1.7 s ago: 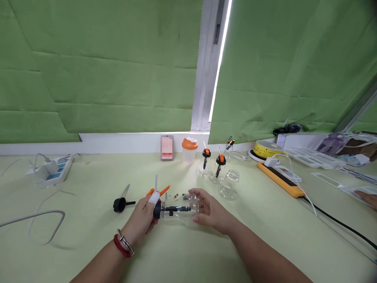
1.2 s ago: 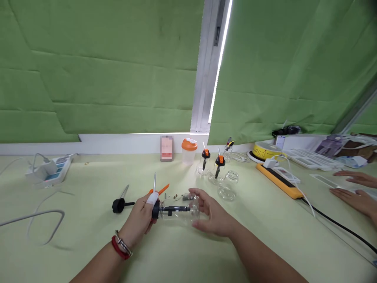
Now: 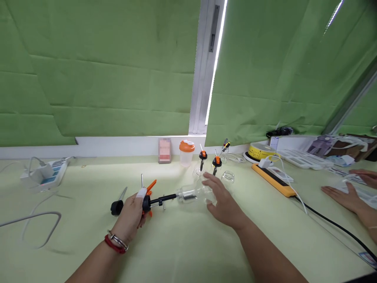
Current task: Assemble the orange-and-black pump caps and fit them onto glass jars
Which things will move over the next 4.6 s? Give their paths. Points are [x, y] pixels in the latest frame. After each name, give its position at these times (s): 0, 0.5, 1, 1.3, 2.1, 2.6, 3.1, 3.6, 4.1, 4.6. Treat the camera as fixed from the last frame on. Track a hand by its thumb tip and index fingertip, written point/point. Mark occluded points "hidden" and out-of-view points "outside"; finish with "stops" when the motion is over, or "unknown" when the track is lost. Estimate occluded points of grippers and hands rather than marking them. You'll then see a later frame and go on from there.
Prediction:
clear glass jar: [199, 196] [224, 207] [233, 199] [228, 197] [221, 189] stops
black pump cap with metal spout: [146, 204] [147, 203] [149, 203] [150, 205] [157, 211] [164, 205] [162, 212] stops
orange pump lever: [151, 186] [151, 185] [154, 186] [155, 187] [162, 191] [168, 227] [168, 232] [166, 228] stops
black plastic tube: [167, 198] [169, 197] [170, 200] [172, 202] [172, 209] [178, 204] [174, 209] [170, 208] stops
left hand: [149, 190]/[146, 204] [150, 192]/[148, 201] [152, 194]/[147, 204] [153, 192]/[152, 203] [158, 198]/[157, 214] [170, 213]/[169, 203] [168, 219]/[163, 223] [167, 215]/[161, 219] stops
right hand: [211, 200]/[202, 183] [220, 220]/[227, 199] [229, 209]/[236, 195] [223, 206]/[233, 190] [181, 213]/[170, 204] [182, 204]/[186, 211] [179, 210]/[177, 208] [174, 209]/[171, 206] stops

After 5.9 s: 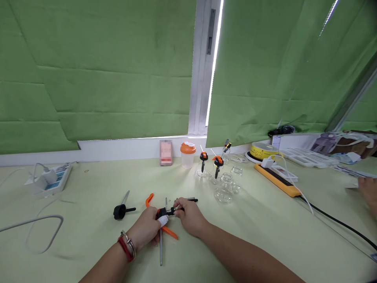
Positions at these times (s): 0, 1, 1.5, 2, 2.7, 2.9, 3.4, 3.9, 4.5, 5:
black pump cap with metal spout: [162, 213] [161, 213] [162, 212] [161, 213] [161, 212] [161, 212] [161, 212] [161, 212] [159, 213] [169, 229]
orange pump lever: [169, 232] [169, 232] [169, 231] [168, 231] [168, 232] [169, 231] [168, 231] [169, 231] [166, 234] [164, 259]
black plastic tube: [174, 210] [176, 210] [176, 209] [177, 210] [177, 209] [177, 209] [177, 209] [177, 209] [178, 210] [193, 203]
left hand: [169, 217]/[164, 223] [169, 217]/[163, 223] [169, 217]/[163, 221] [169, 217]/[163, 222] [169, 217]/[163, 223] [169, 216]/[163, 223] [169, 217]/[163, 223] [169, 217]/[162, 221] [169, 216]/[159, 222] [172, 235]/[164, 232]
right hand: [178, 212]/[174, 208] [178, 212]/[175, 207] [177, 212]/[173, 207] [177, 212]/[173, 207] [177, 212]/[174, 208] [177, 212]/[174, 207] [177, 212]/[174, 209] [177, 212]/[175, 208] [178, 213]/[176, 210] [191, 206]/[193, 206]

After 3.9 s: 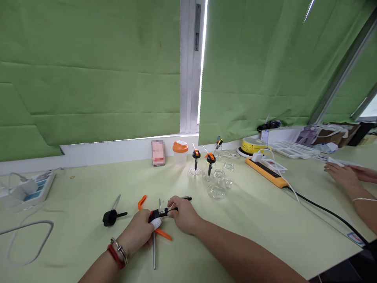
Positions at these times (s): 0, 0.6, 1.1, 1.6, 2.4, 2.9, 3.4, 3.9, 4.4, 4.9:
black pump cap with metal spout: [154, 215] [152, 216] [162, 231] [166, 234] [172, 228] [176, 229] stops
orange pump lever: [163, 233] [160, 236] [158, 263] [159, 267] [167, 259] [171, 259] [172, 257] [172, 258] stops
black plastic tube: [170, 210] [171, 211] [186, 202] [187, 202] [190, 202] [189, 203] [189, 205] [189, 212] [186, 207] [183, 204]
small metal pin: hidden hidden [172, 234] [176, 237] [183, 229] [188, 230] stops
left hand: [163, 219]/[156, 224] [162, 218]/[152, 225] [165, 237]/[158, 235] [169, 245]/[165, 239] [176, 241]/[174, 231] [179, 242]/[179, 231] [181, 242]/[179, 231] [183, 242]/[180, 232] [181, 244]/[179, 233] [180, 244]/[179, 233]
right hand: [170, 213]/[169, 209] [171, 214]/[170, 211] [185, 206]/[187, 206] [186, 200]/[189, 202] [189, 196]/[194, 202] [187, 197]/[191, 202] [189, 206]/[193, 203] [193, 217]/[191, 211] [185, 212]/[183, 205] [177, 214]/[175, 190]

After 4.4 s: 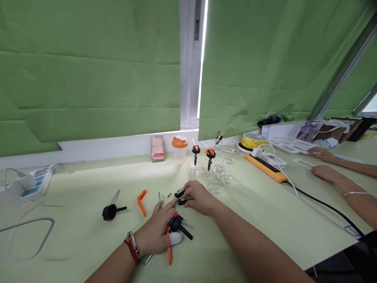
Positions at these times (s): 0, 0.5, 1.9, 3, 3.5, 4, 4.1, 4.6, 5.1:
black pump cap with metal spout: [176, 223] [176, 223] [172, 220] [167, 216] [166, 223] [167, 232] [168, 236] [170, 250] [153, 223]
orange pump lever: [170, 253] [169, 253] [170, 248] [157, 242] [155, 249] [151, 260] [151, 264] [147, 274] [136, 247]
black plastic tube: [185, 201] [182, 199] hidden [189, 193] stops
small metal pin: [187, 225] [187, 225] [183, 217] hidden [173, 226] [168, 217] [171, 223] [159, 209] [152, 202]
left hand: [180, 238]/[178, 227] [180, 238]/[178, 227] [177, 232]/[174, 221] [173, 226]/[172, 220] [173, 237]/[170, 227] [168, 251]/[164, 240] [168, 255]/[164, 244] [169, 282]/[171, 263] [150, 239]/[154, 231]
right hand: [185, 207]/[183, 199] [176, 208]/[175, 185] [180, 195]/[176, 185] [173, 221]/[185, 226] [174, 242]/[174, 218] [169, 218]/[170, 220] [167, 216]/[172, 219] [167, 213]/[166, 217] [157, 202]/[157, 207]

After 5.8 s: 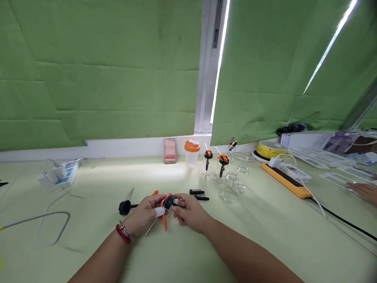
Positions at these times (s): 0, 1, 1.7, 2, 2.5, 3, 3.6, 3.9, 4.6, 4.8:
black pump cap with metal spout: [169, 203] [179, 191] [177, 193] [177, 194] [178, 194] [168, 203] [124, 184] [130, 191] [135, 203] [123, 209]
orange pump lever: [164, 219] [155, 205] [153, 206] stops
black pump cap with metal spout: [125, 208] [122, 207] [115, 208] [115, 208] [112, 205] [102, 212] stops
glass jar with orange-and-black pump cap: [222, 170] [222, 170] [222, 170] [222, 170] [222, 170] [222, 170] [222, 172] [221, 171] [210, 173] [185, 225]
left hand: [168, 211]/[176, 201] [152, 196]/[152, 203] [150, 195]/[152, 202] [146, 194]/[150, 191] [128, 203]/[129, 204] [165, 205]/[168, 187] [132, 183]/[125, 174] [133, 194]/[134, 188] [127, 210]/[132, 209] [150, 200]/[152, 198]
right hand: [172, 209]/[171, 198] [183, 192]/[180, 188] [181, 194]/[178, 190] [181, 194]/[179, 190] [181, 194]/[179, 190] [175, 203]/[171, 194] [217, 165]/[217, 158] [219, 165]/[219, 159] [211, 164]/[214, 153] [180, 214]/[184, 201]

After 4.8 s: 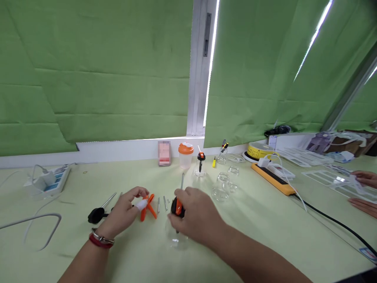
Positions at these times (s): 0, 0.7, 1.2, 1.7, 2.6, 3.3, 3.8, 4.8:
glass jar with orange-and-black pump cap: [178, 224] [152, 240] [151, 241] [149, 239] [150, 240] [151, 227] [164, 205] [161, 205]
left hand: [144, 202]/[146, 200] [158, 217]/[166, 204] [162, 207]/[166, 204] [158, 201]/[161, 202] [160, 202]/[163, 205] [149, 195]/[152, 195] [151, 193]/[153, 199] [148, 193]/[149, 205]
right hand: [173, 213]/[176, 202] [185, 185]/[186, 200] [178, 193]/[187, 205] [178, 193]/[180, 204] [177, 195]/[179, 202] [174, 200]/[176, 202] [173, 199]/[174, 200] [171, 219]/[170, 192]

